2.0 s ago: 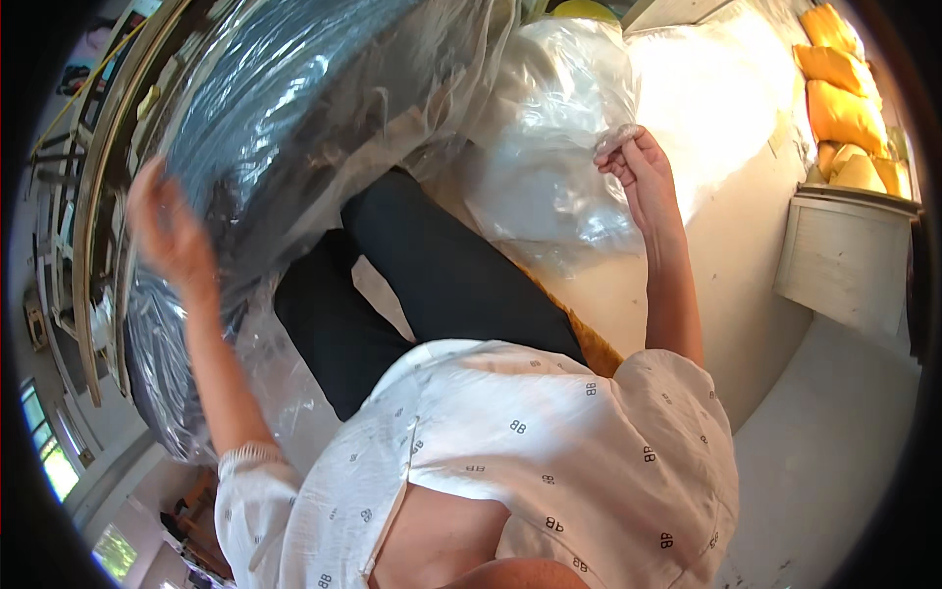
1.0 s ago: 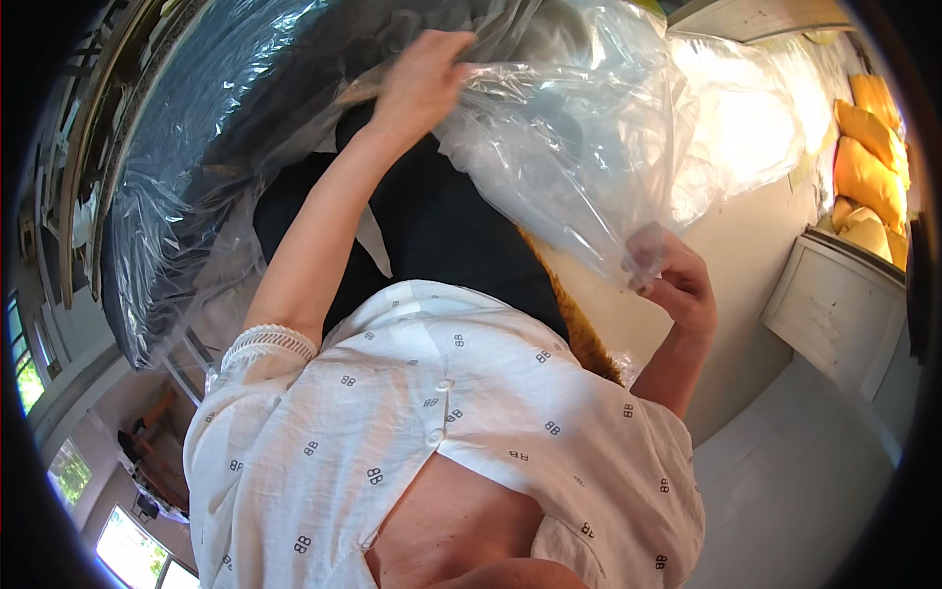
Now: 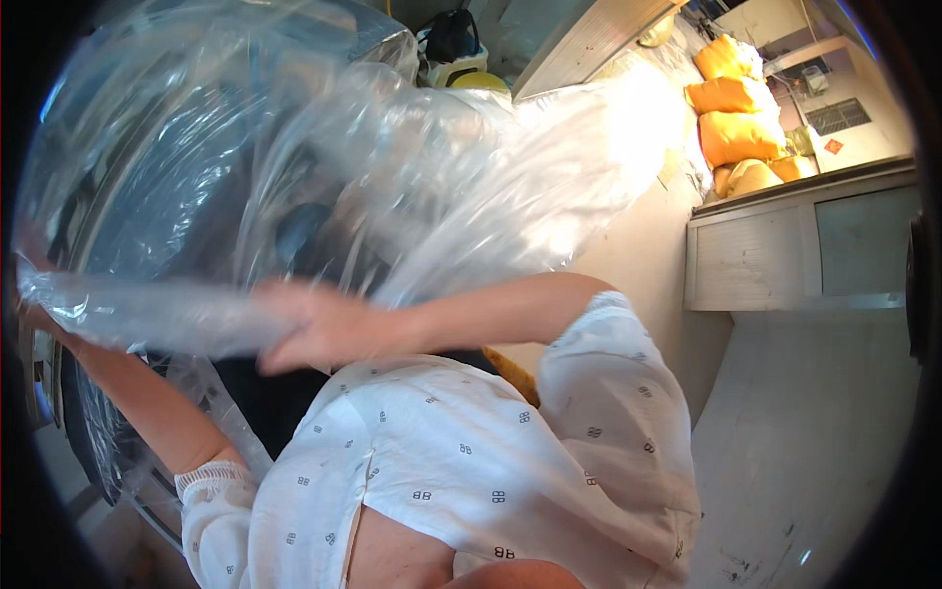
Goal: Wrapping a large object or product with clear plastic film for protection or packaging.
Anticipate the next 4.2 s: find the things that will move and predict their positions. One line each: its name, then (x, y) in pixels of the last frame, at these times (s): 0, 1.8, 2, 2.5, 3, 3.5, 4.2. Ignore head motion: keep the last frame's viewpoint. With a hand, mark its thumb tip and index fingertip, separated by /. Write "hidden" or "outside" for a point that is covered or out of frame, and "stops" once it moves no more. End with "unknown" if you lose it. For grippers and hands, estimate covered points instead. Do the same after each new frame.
clear plastic film sheet: (265, 221) (166, 400) (163, 412) (177, 402) (168, 412) (210, 327) (219, 296)
right hand: (274, 372)/(240, 315) (120, 342)/(100, 329) (143, 315)/(147, 319) (152, 264)/(155, 263) (297, 252)/(301, 257) (342, 97)/(344, 100) (231, 75)/(243, 76)

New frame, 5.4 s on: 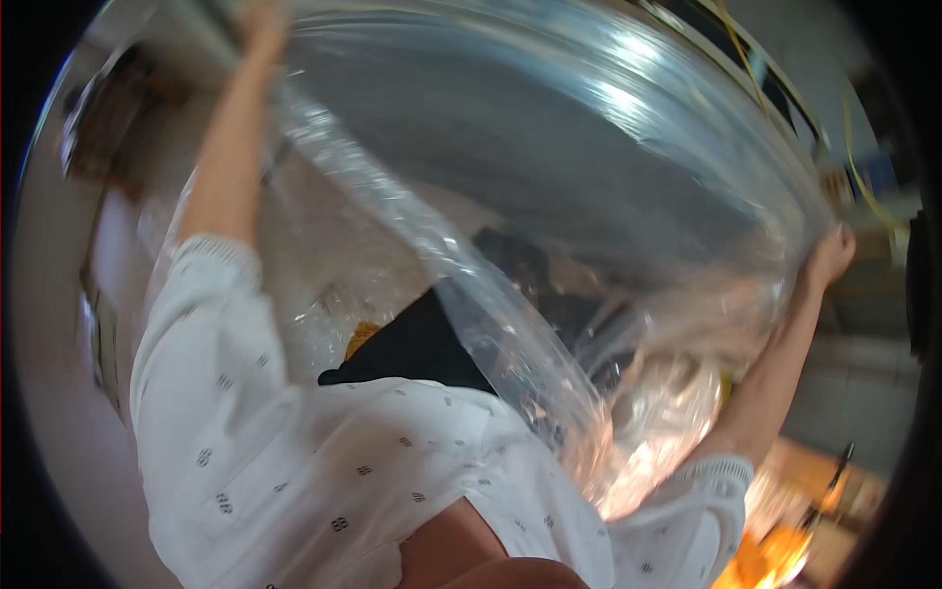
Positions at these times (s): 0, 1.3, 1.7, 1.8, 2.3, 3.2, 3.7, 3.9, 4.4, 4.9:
clear plastic film sheet: (515, 236) (537, 177) (549, 222) (553, 237) (579, 268) (540, 253) (602, 282) (617, 274) (628, 265) (610, 304)
left hand: (266, 11)/(265, 14) outside (257, 18)/(247, 15) (282, 8)/(275, 1) (613, 121)/(605, 108) (481, 63)/(474, 58) (465, 53)/(457, 49) (464, 53)/(454, 49) (426, 41)/(424, 38) (318, 158)/(322, 147)
right hand: (830, 219)/(829, 212) (813, 236)/(810, 237) (769, 281)/(773, 275) (760, 294)/(769, 282) (775, 282)/(782, 273) (639, 167)/(648, 188) (793, 340)/(799, 353) (816, 301)/(815, 305) (773, 278)/(778, 267) (768, 267)/(772, 266)

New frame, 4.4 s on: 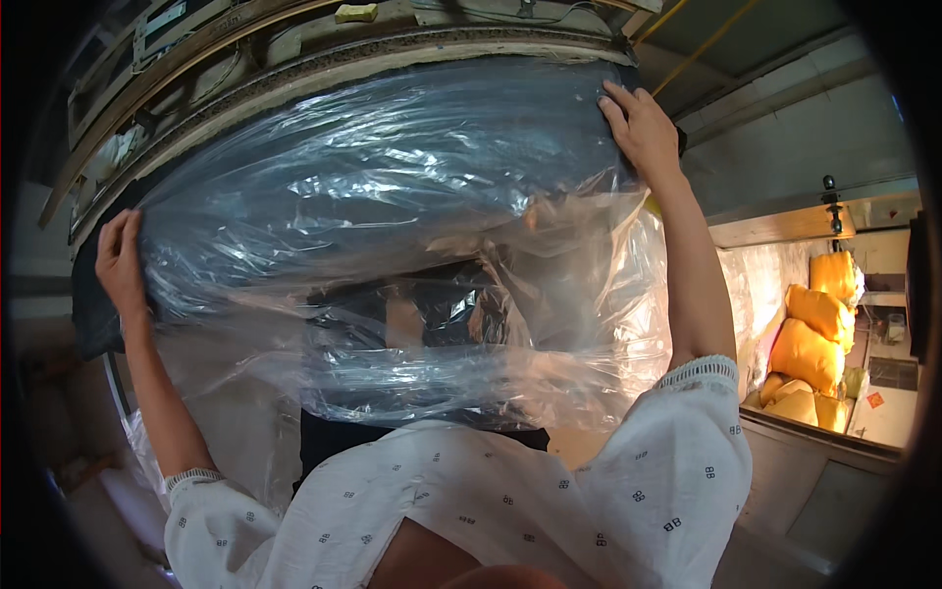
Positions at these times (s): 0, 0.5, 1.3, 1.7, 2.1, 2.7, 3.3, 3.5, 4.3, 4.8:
clear plastic film sheet: (412, 243) (427, 293) (356, 244) (348, 241) (345, 242) (405, 265) (306, 258) (329, 220) (294, 264) (265, 335)
left hand: (128, 223)/(128, 220) (152, 373)/(147, 365) (116, 167)/(117, 169) (109, 181)/(108, 192) (105, 189)/(107, 190) (144, 184)/(140, 173) (289, 248)/(270, 229) (197, 384)/(183, 390) (191, 334)/(183, 331) (328, 470)/(306, 446)
right hand: (612, 101)/(610, 86) (602, 92)/(607, 87) (566, 31)/(573, 32) (571, 30)/(599, 33) (569, 27)/(581, 47) (644, 115)/(647, 113) (442, 159)/(427, 109) (463, 138)/(449, 92) (323, 353)/(322, 341) outside

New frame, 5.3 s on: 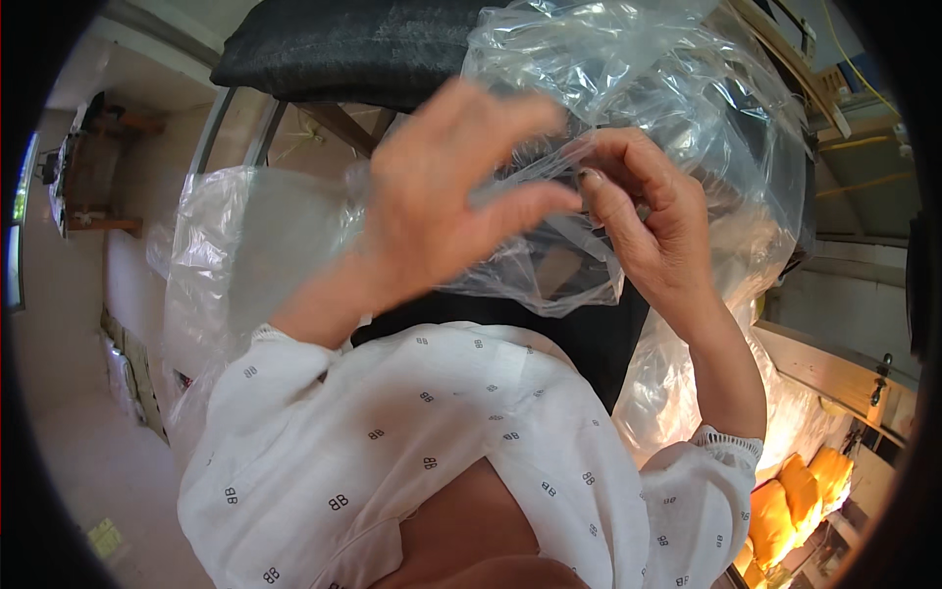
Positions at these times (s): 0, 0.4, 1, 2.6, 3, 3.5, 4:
clear plastic film sheet: (633, 184) (611, 184) (471, 256) (542, 149) (510, 135) (428, 147) (510, 243)
left hand: (559, 203)/(556, 150) (529, 127)/(537, 113) unknown
right hand: (590, 178)/(583, 158) (642, 115)/(655, 68) (656, 356)/(669, 345) (821, 166)/(824, 162) (402, 144)/(392, 126) (541, 266)/(528, 269) (623, 271)/(611, 269)

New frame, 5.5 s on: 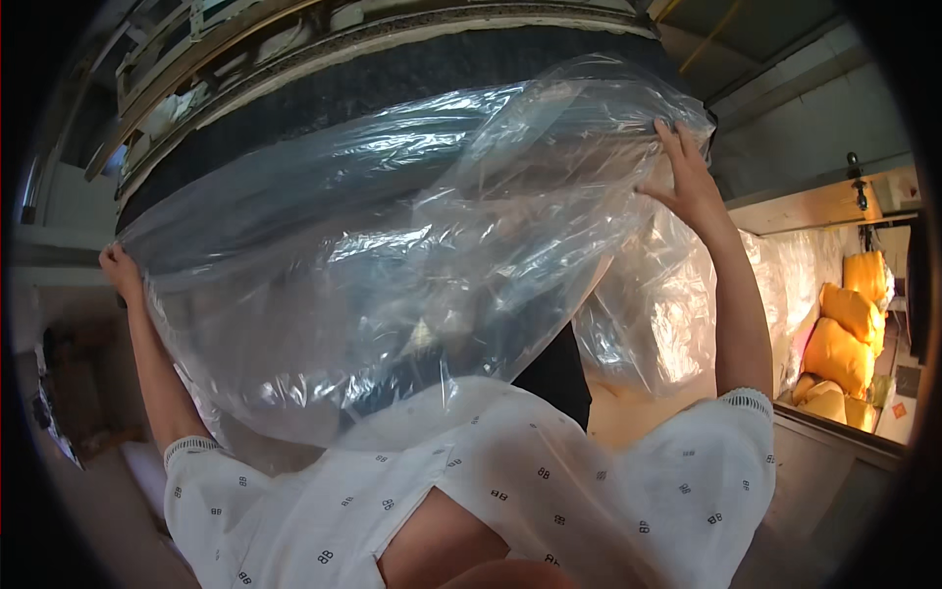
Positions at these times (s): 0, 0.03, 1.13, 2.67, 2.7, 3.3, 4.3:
clear plastic film sheet: (412, 258) (419, 256) (418, 283) (317, 277) (319, 274) (366, 192) (383, 166)
left hand: (124, 227)/(121, 231) (124, 230)/(121, 233) (140, 210)/(136, 207) unknown
right hand: (654, 179)/(666, 130) (651, 175)/(667, 131) (658, 232)/(657, 231) (548, 139)/(555, 134) (551, 139)/(557, 134) (664, 30)/(668, 26) (639, 24)/(658, 32)

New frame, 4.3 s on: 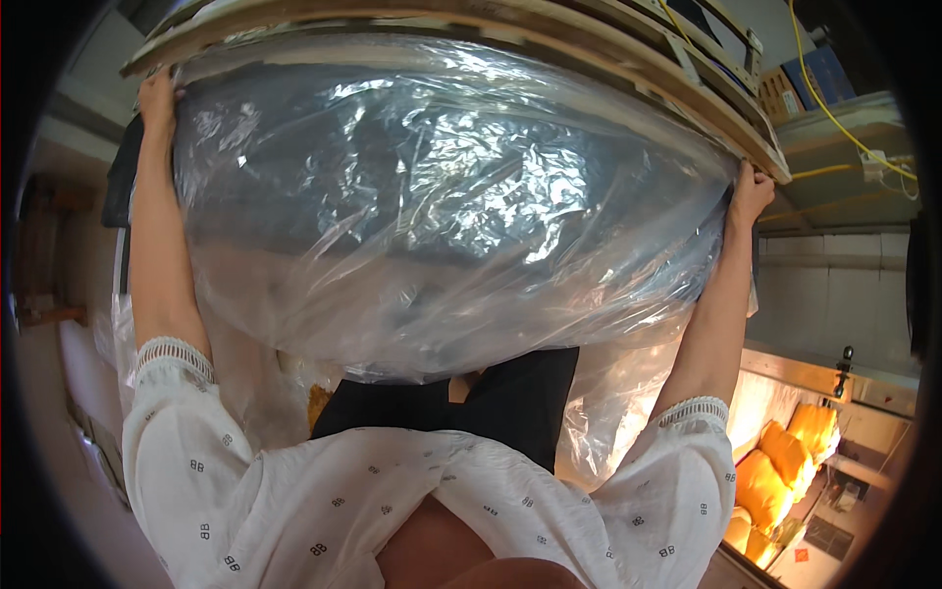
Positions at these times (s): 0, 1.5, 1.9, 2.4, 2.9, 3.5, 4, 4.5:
clear plastic film sheet: (449, 206) (525, 312) (589, 351) (546, 296) (489, 285) (455, 249) (355, 281) (450, 420)
left hand: (167, 64)/(172, 73) (364, 105)/(360, 97) (122, 159)/(123, 163) (114, 177)/(116, 185) (163, 124)/(163, 123) (170, 84)/(169, 91) (178, 76)/(175, 83) (162, 90)/(163, 91)
right hand: (740, 161)/(750, 174) (659, 435)/(665, 433) (822, 326)/(821, 316) (741, 275)/(744, 259) (754, 223)/(747, 217) (353, 351)/(341, 316) (342, 411)/(350, 407) (666, 476)/(666, 453)

